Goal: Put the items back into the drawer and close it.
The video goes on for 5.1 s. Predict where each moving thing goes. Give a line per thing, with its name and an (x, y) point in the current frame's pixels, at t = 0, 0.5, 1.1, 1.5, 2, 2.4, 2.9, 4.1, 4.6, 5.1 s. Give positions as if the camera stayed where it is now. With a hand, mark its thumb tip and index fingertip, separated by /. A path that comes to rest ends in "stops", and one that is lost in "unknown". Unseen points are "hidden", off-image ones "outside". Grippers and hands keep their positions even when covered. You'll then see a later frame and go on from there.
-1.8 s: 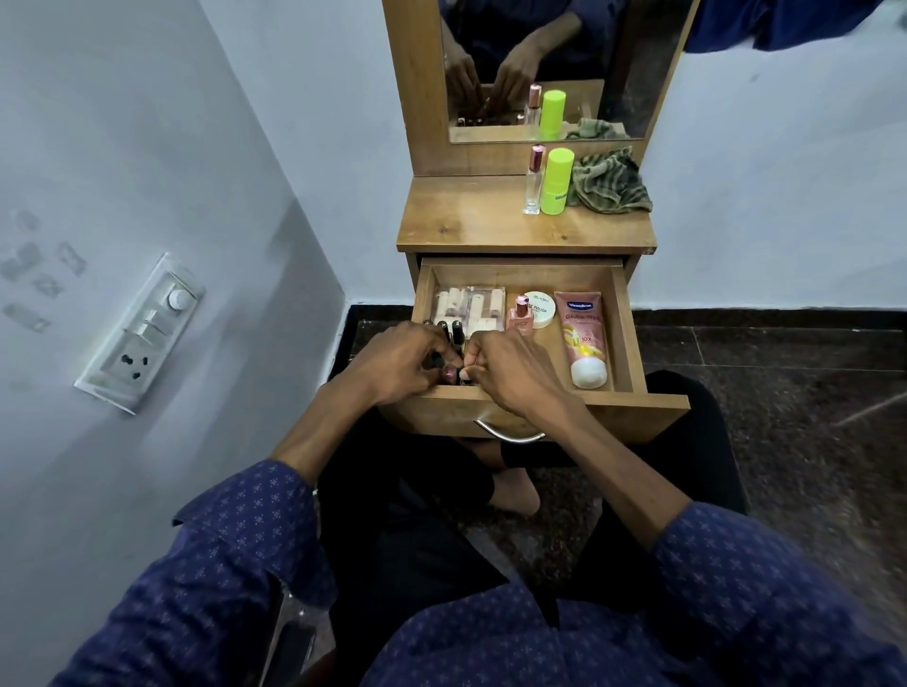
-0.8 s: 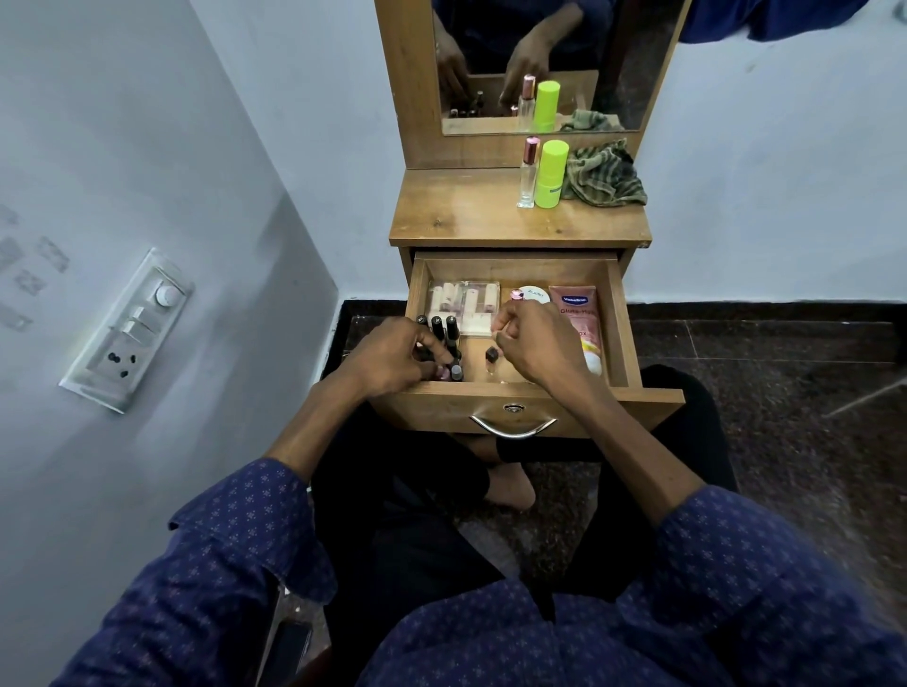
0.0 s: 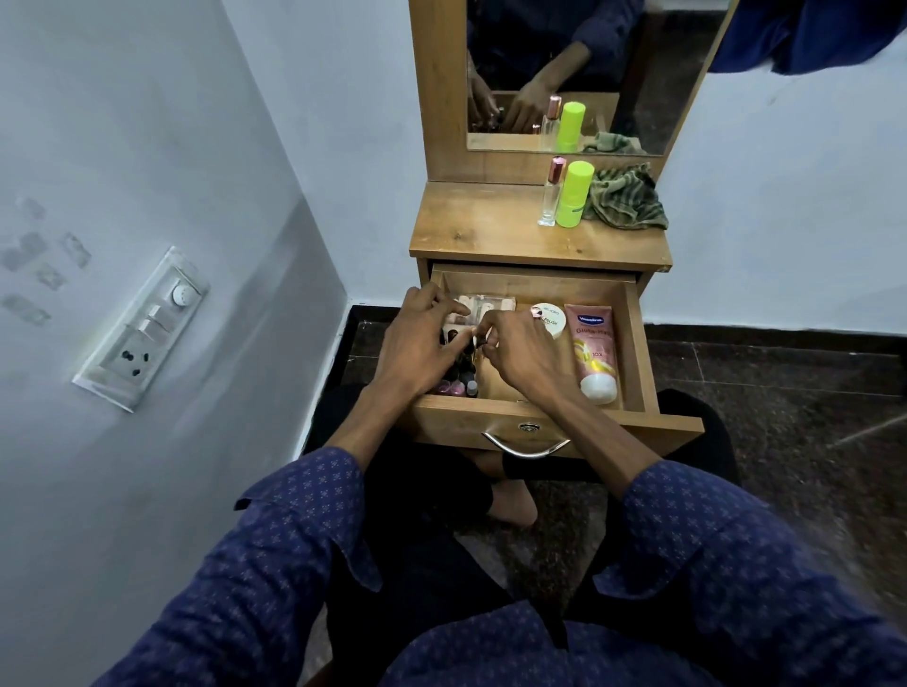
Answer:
neon green bottle: (574, 194) (574, 194) (574, 194) (574, 194) (574, 194) (574, 194) (574, 194) (574, 194) (580, 194) (577, 248)
slim clear perfume bottle with pink cap: (551, 191) (551, 191) (551, 191) (551, 191) (551, 191) (551, 191) (551, 191) (551, 191) (549, 198) (538, 246)
small pink perfume bottle: hidden hidden (531, 334) (506, 363) (490, 364) (484, 365) stops
left hand: (472, 328)/(464, 314) (472, 340)/(464, 325) (468, 340)/(468, 324) (468, 340)/(463, 322) (468, 341)/(461, 322) (467, 341)/(462, 321) (468, 341)/(460, 323) (553, 203)/(538, 161) (564, 192)/(549, 187) (550, 235)/(539, 200)
right hand: (493, 345)/(481, 336) (503, 341)/(488, 322) (538, 339)/(534, 321) (527, 372)/(507, 353) (493, 381)/(501, 349) (485, 387)/(491, 354) (481, 388)/(492, 356) (588, 192)/(602, 165) (579, 183)/(595, 166) (581, 232)/(595, 219)

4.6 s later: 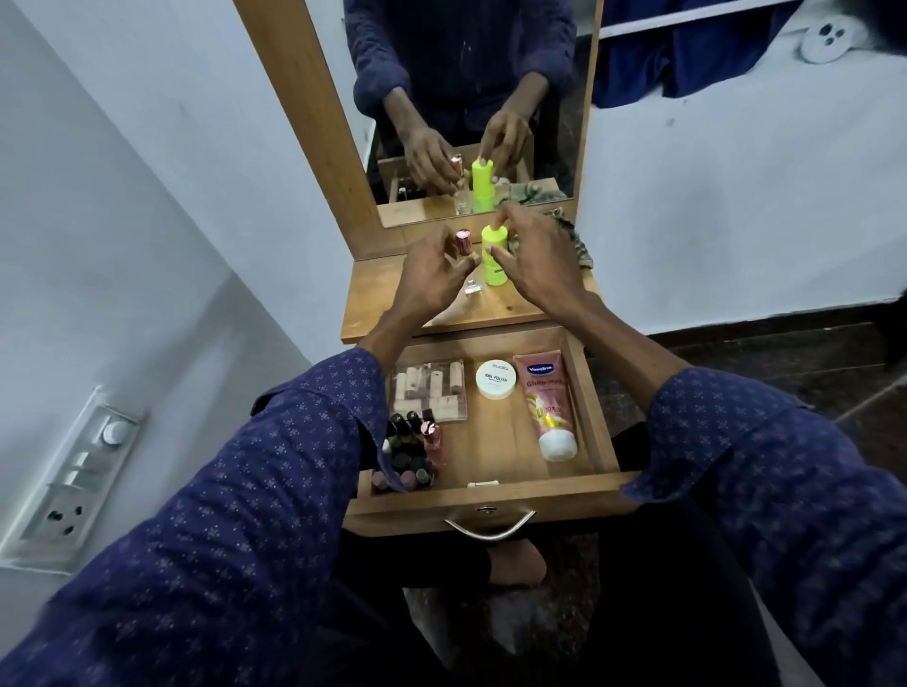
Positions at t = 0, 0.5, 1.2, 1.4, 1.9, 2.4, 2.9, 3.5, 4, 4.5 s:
neon green bottle: (495, 255) (495, 315) (490, 425) (490, 433) (480, 436) stops
slim clear perfume bottle with pink cap: (468, 262) (459, 318) (457, 406) (457, 404) (454, 408) (455, 439) (445, 458) (439, 465) stops
left hand: (478, 255)/(464, 253) (465, 308)/(448, 275) (457, 403)/(457, 371) (448, 398)/(453, 369) (455, 401)/(455, 366) (455, 460)/(452, 405) (410, 408)/(417, 405) (430, 426)/(428, 422) (434, 430)/(429, 425) (432, 446)/(430, 415)
right hand: (489, 245)/(500, 228) (495, 300)/(506, 284) (489, 422)/(492, 391) (489, 432)/(487, 394) (465, 423)/(461, 395) (453, 470)/(459, 445) (455, 477)/(457, 454) (448, 484)/(451, 466) (460, 473)/(455, 465) (476, 437)/(489, 404)

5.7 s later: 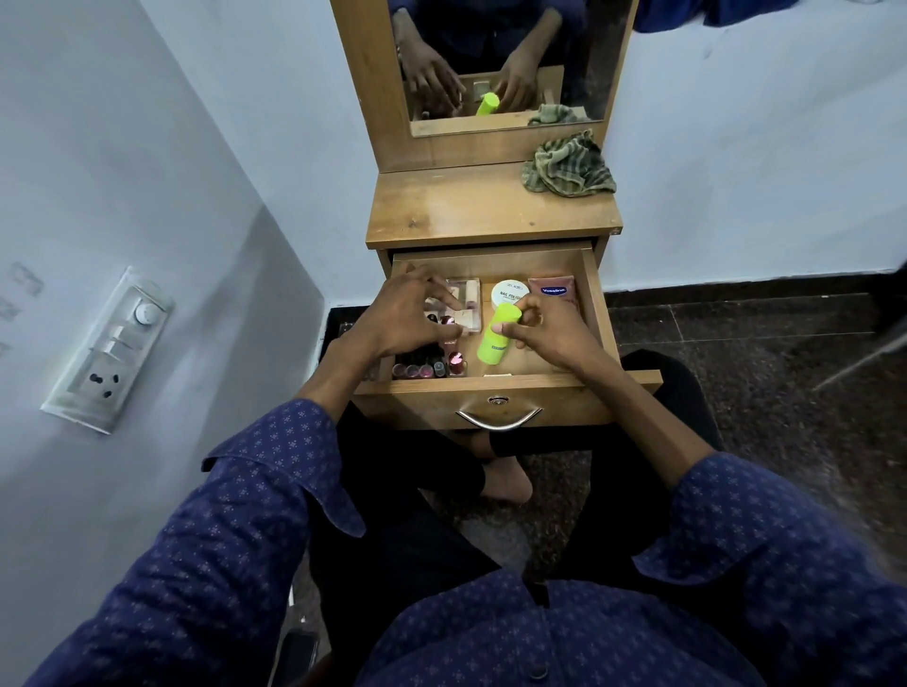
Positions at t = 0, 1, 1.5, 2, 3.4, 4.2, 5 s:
wooden drawer with metal handle: (497, 340) (497, 340) (497, 340) (497, 340) (499, 337) (496, 286) (493, 259)
neon green bottle: (497, 334) (473, 352) (471, 354) (475, 353) (475, 353) (475, 353) hidden
left hand: (460, 330)/(456, 310) (458, 317)/(452, 318) (461, 322)/(449, 321) (482, 281)/(479, 293) (500, 401)/(504, 285) (503, 299)/(465, 215) (485, 243)/(464, 201)
right hand: (493, 331)/(508, 322) (484, 359)/(472, 336) (482, 361)/(472, 334) (529, 311)/(529, 297) (525, 384)/(518, 336) (517, 296)/(521, 224) (503, 249)/(508, 213)

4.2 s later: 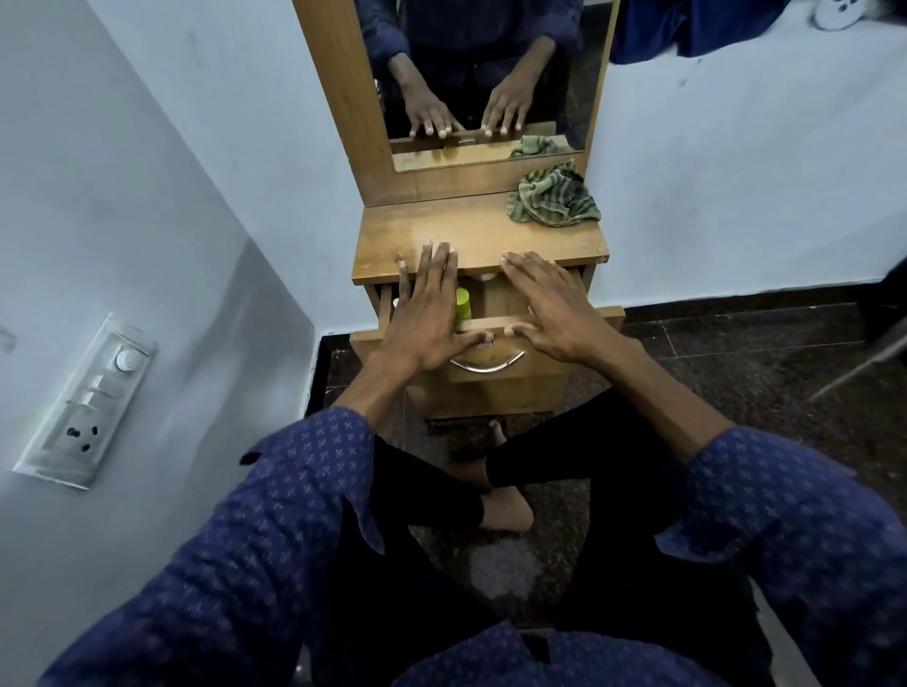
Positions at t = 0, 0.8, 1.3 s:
wooden drawer with metal handle: (485, 320) (481, 292) (482, 292)
left hand: (493, 333)/(450, 250) (472, 275)/(449, 234) (470, 264)/(441, 227)
right hand: (507, 329)/(507, 258) (491, 281)/(494, 246) (480, 266)/(482, 230)

